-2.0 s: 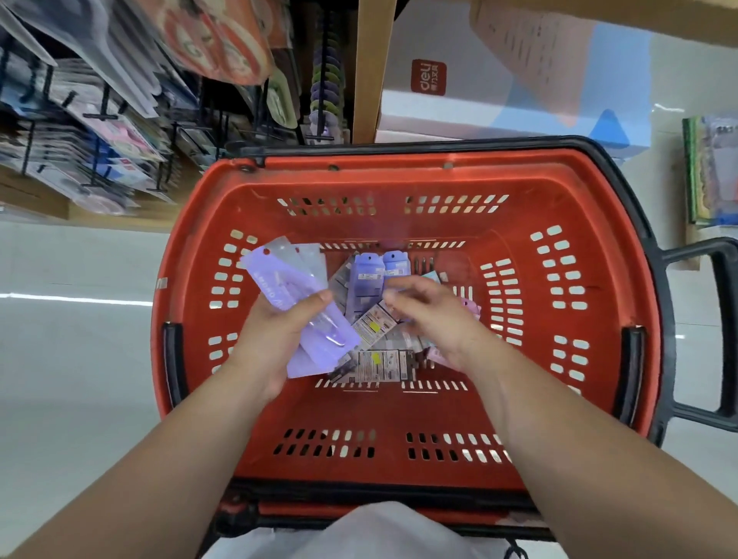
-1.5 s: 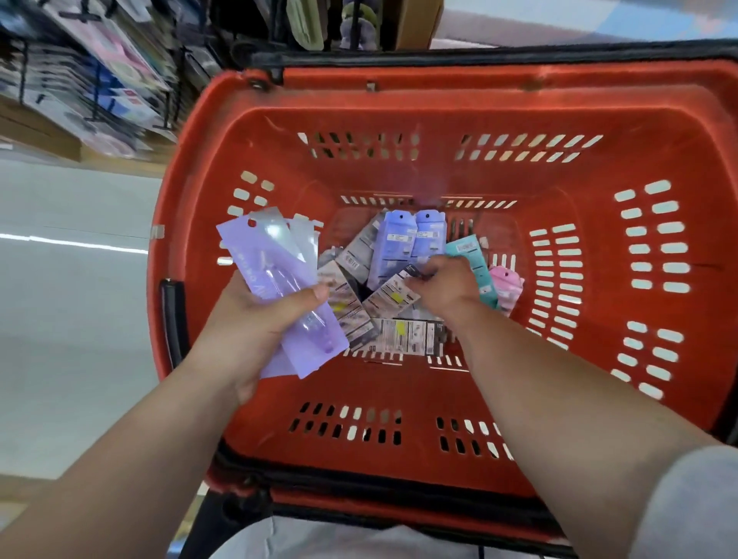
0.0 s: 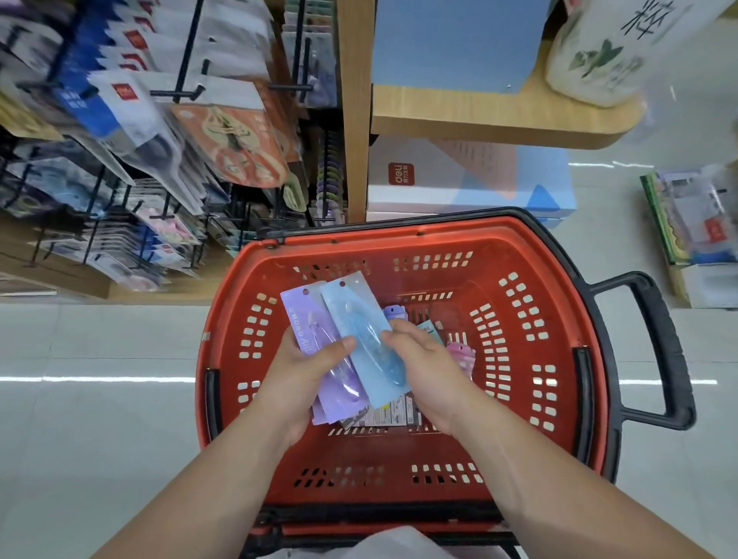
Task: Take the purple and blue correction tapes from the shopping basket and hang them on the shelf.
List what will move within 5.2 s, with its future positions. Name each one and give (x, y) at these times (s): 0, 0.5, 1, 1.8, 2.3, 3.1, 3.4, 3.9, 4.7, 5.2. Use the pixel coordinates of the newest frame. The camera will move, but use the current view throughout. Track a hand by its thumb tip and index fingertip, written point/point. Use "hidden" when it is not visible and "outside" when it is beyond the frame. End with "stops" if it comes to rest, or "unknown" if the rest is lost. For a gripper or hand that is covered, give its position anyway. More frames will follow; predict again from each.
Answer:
light blue correction tape blister pack: (367, 339) (304, 359) (236, 381) (259, 370) (72, 369) outside outside outside outside outside
purple correction tape blister pack: hidden hidden (330, 385) (297, 347) (187, 357) outside outside outside outside outside
purple correction tape blister pack: (323, 352) (270, 360) (197, 385) (216, 376) (36, 347) outside outside outside outside outside
left hand: (357, 342)/(352, 319) (315, 363)/(313, 332) (251, 391)/(242, 353) (282, 376)/(259, 331) (129, 376)/(146, 324) outside outside outside outside outside
right hand: (380, 333)/(364, 335) (338, 349)/(331, 351) (337, 391)/(349, 397) (300, 362)/(296, 376) (130, 378)/(169, 289) outside outside outside outside outside

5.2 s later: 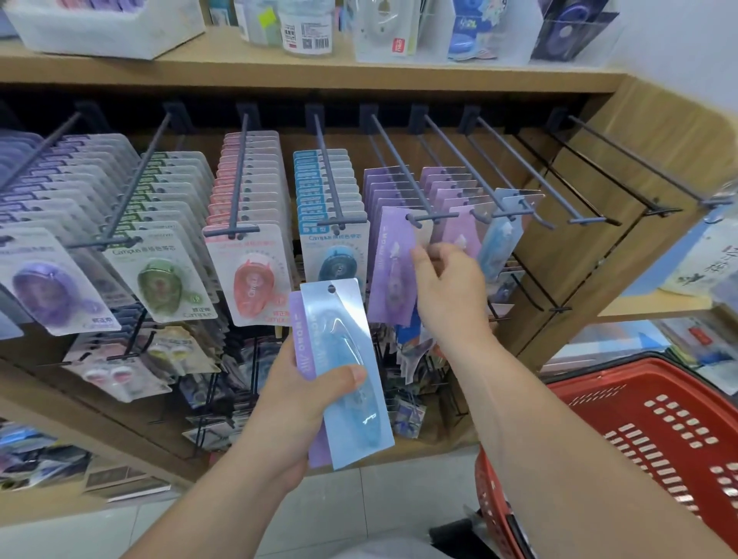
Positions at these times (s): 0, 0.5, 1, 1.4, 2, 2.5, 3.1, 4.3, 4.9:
light blue correction tape blister pack: (346, 371) (390, 366) (531, 308) (525, 281) (500, 249) stops
purple correction tape blister pack: (398, 265) (409, 249) (409, 249) (409, 249) (409, 249) (409, 249) hidden hidden hidden
purple correction tape blister pack: (304, 363) (353, 372) (432, 361) (475, 341) (469, 339) (485, 332) (454, 290) (425, 242) hidden
purple correction tape blister pack: hidden hidden hidden hidden hidden hidden (360, 366) (383, 347) (400, 289)
left hand: (359, 382)/(349, 336) (414, 368)/(404, 334) (458, 352)/(438, 327) (497, 335)/(473, 308) (490, 331)/(461, 308) (491, 299)/(463, 296) (405, 335)/(388, 314) (437, 335)/(398, 309) (373, 327)/(378, 303)
right hand: (417, 244)/(412, 255) (391, 386)/(398, 354) (541, 318)/(544, 302) (547, 288)/(547, 274) (534, 275)/(533, 270) (489, 363)/(475, 342) (464, 307)/(452, 306) (419, 372)/(437, 357) (427, 302)/(438, 289)

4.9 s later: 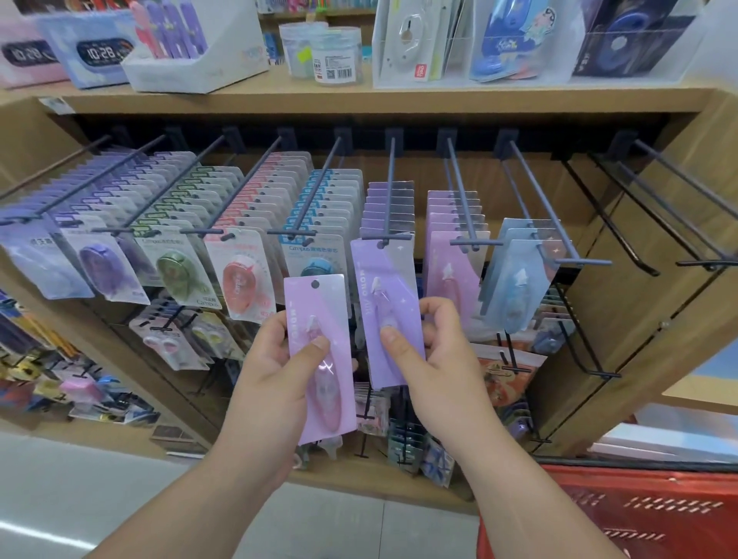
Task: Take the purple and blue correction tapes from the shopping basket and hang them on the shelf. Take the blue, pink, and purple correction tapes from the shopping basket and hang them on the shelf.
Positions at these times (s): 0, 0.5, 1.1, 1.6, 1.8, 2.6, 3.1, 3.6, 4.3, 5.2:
purple correction tape blister pack: (389, 311) (391, 306) (387, 295) (387, 295) (387, 295) (387, 295) (387, 295) (387, 295) hidden hidden
pink correction tape blister pack: (321, 357) (324, 353) (404, 340) (465, 320) (458, 314) (453, 288) (446, 295) (446, 295) hidden hidden
left hand: (323, 340)/(329, 316) (329, 337)/(331, 312) (417, 333)/(413, 308) (375, 241)/(393, 216) (384, 259)/(370, 215) (379, 249)/(388, 213) (388, 356)/(369, 303) outside/(501, 517) outside outside
right hand: (385, 325)/(402, 314) (389, 320)/(401, 314) (404, 361)/(408, 345) (470, 331)/(466, 333) (457, 321)/(461, 329) (452, 302)/(458, 304) (540, 441)/(542, 431) outside outside outside

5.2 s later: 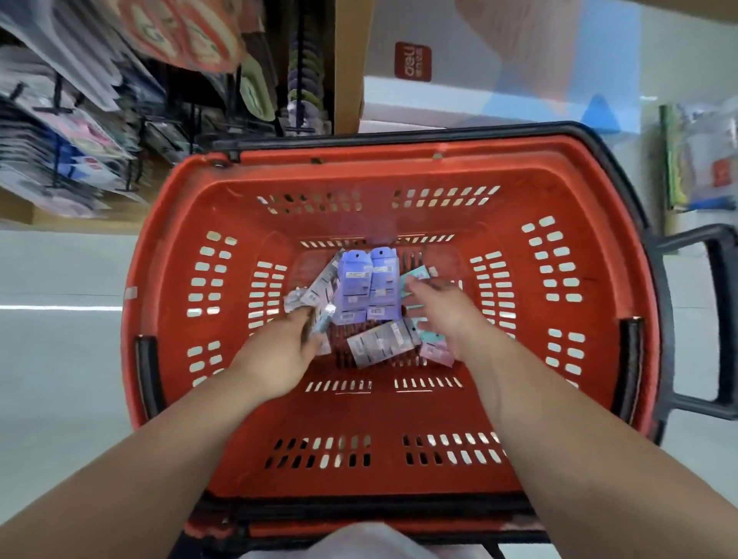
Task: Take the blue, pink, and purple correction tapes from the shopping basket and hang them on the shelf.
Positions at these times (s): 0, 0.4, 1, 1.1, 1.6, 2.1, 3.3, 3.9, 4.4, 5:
light blue correction tape blister pack: (322, 322) (311, 302) (314, 302) (317, 300) (329, 285) (339, 297) (326, 254) (312, 255) (267, 254) (244, 250)
teal correction tape box: (416, 290) (420, 304) (410, 299) (412, 296) (385, 313) (384, 287) (331, 316) (324, 331) (259, 330) (234, 321)
pink correction tape box: (437, 352) (437, 352) (437, 352) (437, 352) (437, 352) hidden (437, 304) (377, 309) (307, 326) (280, 322)
left hand: (319, 333)/(313, 309) (314, 286)/(314, 296) (330, 298)/(328, 301) (330, 298)/(330, 298) (355, 273)/(354, 280) (387, 327)/(381, 299) (341, 315)/(337, 296) (336, 325)/(332, 295) (315, 315)/(302, 289) (288, 317)/(274, 286)
right hand: (406, 277)/(401, 292) (418, 302)/(431, 305) (401, 313)/(424, 305) (410, 310)/(425, 294) (418, 301)/(406, 275) (408, 266)/(390, 262) (415, 317)/(451, 304) (363, 297)/(366, 300) (322, 320)/(303, 304) (372, 290)/(379, 296)

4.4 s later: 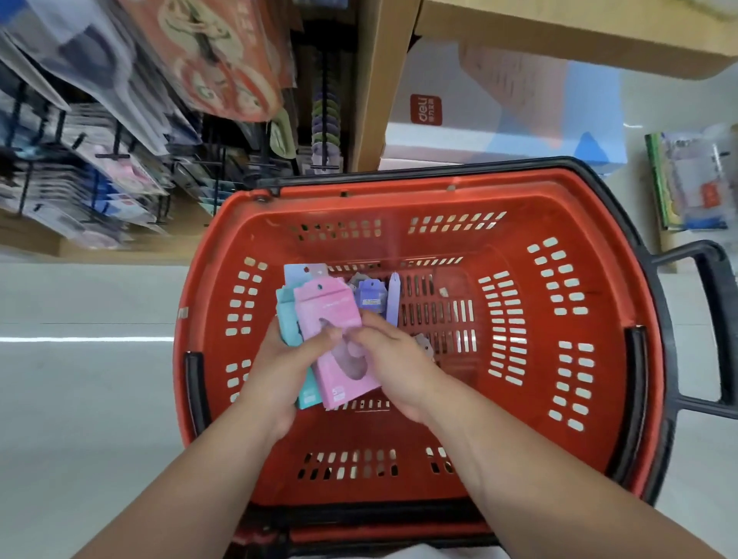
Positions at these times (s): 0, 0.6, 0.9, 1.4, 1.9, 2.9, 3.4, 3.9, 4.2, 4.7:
light blue correction tape blister pack: (303, 275) (278, 275) (285, 279) (330, 262) (327, 268) (279, 271) (298, 236) hidden hidden hidden
teal correction tape box: (294, 346) (269, 339) (280, 342) (315, 307) (317, 312) (256, 318) hidden hidden hidden hidden
pink correction tape box: (338, 341) (312, 336) (322, 343) (363, 332) (346, 358) (278, 364) (294, 462) hidden hidden hidden
blue-violet correction tape box: (393, 300) (393, 299) (411, 303) (407, 310) (383, 332) (311, 343) (349, 373) hidden hidden hidden
blue-violet correction tape box: (371, 296) (371, 296) (371, 296) hidden hidden (382, 301) (428, 295) (82, 380) hidden hidden
left hand: (345, 331)/(330, 308) (317, 334)/(304, 306) (329, 341)/(313, 314) (369, 320)/(357, 295) (383, 321)/(360, 303) (314, 341)/(293, 312) (366, 369)/(338, 306) unknown
right hand: (349, 336)/(331, 322) (387, 311)/(394, 316) (418, 312)/(415, 306) (421, 308)/(401, 301) (375, 345)/(379, 302) (370, 311)/(379, 308) (424, 315)/(423, 299) (70, 391)/(45, 257) unknown

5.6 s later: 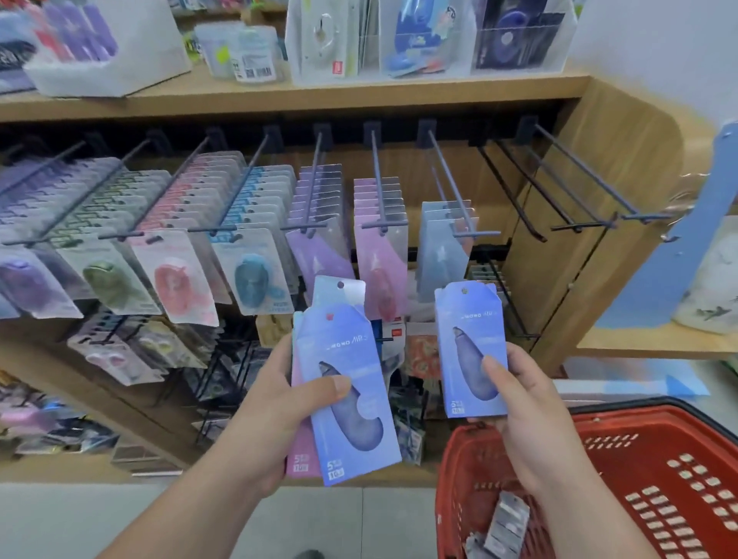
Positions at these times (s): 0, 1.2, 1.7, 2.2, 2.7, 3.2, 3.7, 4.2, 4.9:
light blue correction tape blister pack: (339, 293) (440, 269) (432, 270) (451, 271) (435, 283) (422, 271) (428, 270) (431, 266) (441, 269)
teal correction tape box: hidden hidden hidden (415, 315) (434, 306) (420, 293) (424, 294) (403, 291) (434, 361)
pink correction tape box: (302, 438) (409, 422) (401, 424) (435, 409) (435, 389) (423, 380) (424, 382) (435, 375) (508, 361)
blue-violet correction tape box: (346, 392) (465, 377) (460, 382) (498, 374) (554, 326) (539, 296) (507, 246) (521, 242) (521, 242)
blue-violet correction tape box: (472, 349) (533, 278) (503, 231) (544, 232) stops
left hand: (346, 396)/(341, 342) (460, 381)/(431, 320) (451, 382)/(426, 321) (494, 371)/(454, 321) (462, 364)/(434, 328) (443, 357)/(420, 320) (450, 363)/(422, 315) (460, 351)/(437, 323) (443, 342)/(443, 317)
right hand: (483, 357)/(467, 346) (535, 284)/(525, 286) (522, 257)/(523, 255) (486, 386)/(486, 368) (538, 335)/(538, 310) (545, 304)/(534, 299) (516, 251)/(505, 259) (463, 400)/(460, 367) (512, 375)/(502, 349)

